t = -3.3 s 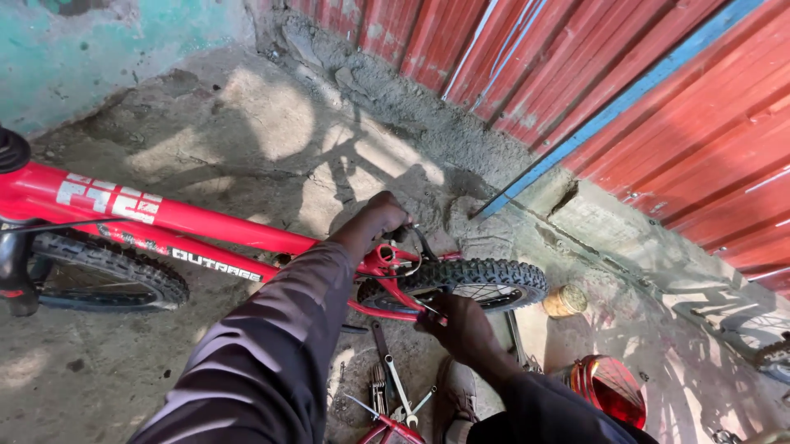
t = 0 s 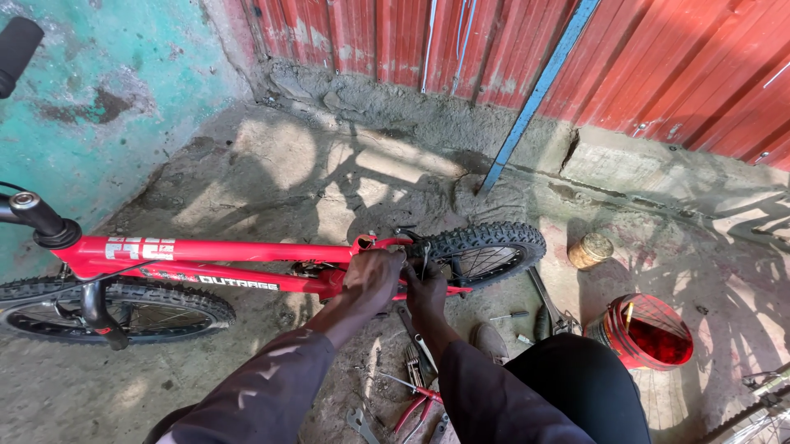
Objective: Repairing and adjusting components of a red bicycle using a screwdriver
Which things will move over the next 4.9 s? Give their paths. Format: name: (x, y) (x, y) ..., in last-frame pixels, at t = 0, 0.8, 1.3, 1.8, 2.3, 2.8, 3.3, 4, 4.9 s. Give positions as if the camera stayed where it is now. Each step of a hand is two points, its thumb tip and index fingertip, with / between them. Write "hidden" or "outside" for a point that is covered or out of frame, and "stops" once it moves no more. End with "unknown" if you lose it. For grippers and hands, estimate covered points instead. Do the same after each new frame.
brake cable with silver guide tube: (423, 263) (413, 256) (436, 244) (399, 229) (399, 230) (401, 237) (402, 235) (414, 239) (393, 222)
left hand: (377, 261)/(379, 253) (372, 272)/(379, 275) (391, 283)/(395, 279) (365, 220)/(353, 218) (372, 221)/(355, 225) (377, 217)/(370, 212) (382, 222)/(376, 220) (385, 201)/(387, 212) (391, 211)/(377, 217)
right hand: (403, 262)/(405, 264) (398, 278)/(413, 275) (450, 259)/(448, 237) (397, 239)/(406, 226) (413, 261)/(416, 238) (415, 264)/(417, 242) (415, 266)/(418, 242) (422, 256)/(420, 236) (399, 228)/(403, 228)

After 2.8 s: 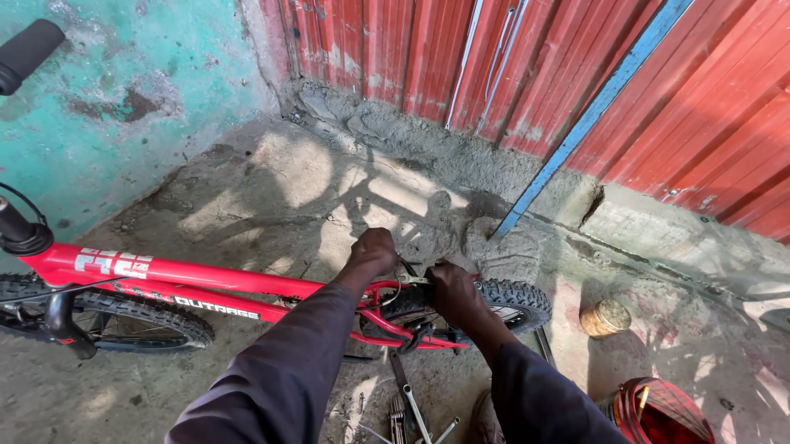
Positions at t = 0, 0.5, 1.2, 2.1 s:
brake cable with silver guide tube: (415, 280) (416, 278) (428, 283) (409, 265)
left hand: (393, 254)/(386, 247) (398, 261)/(391, 257) (404, 241)/(404, 252) (408, 249)/(392, 253)
right hand: (425, 310)/(431, 287) (426, 313)/(432, 288) (434, 304)/(434, 282) (415, 272)/(419, 272)

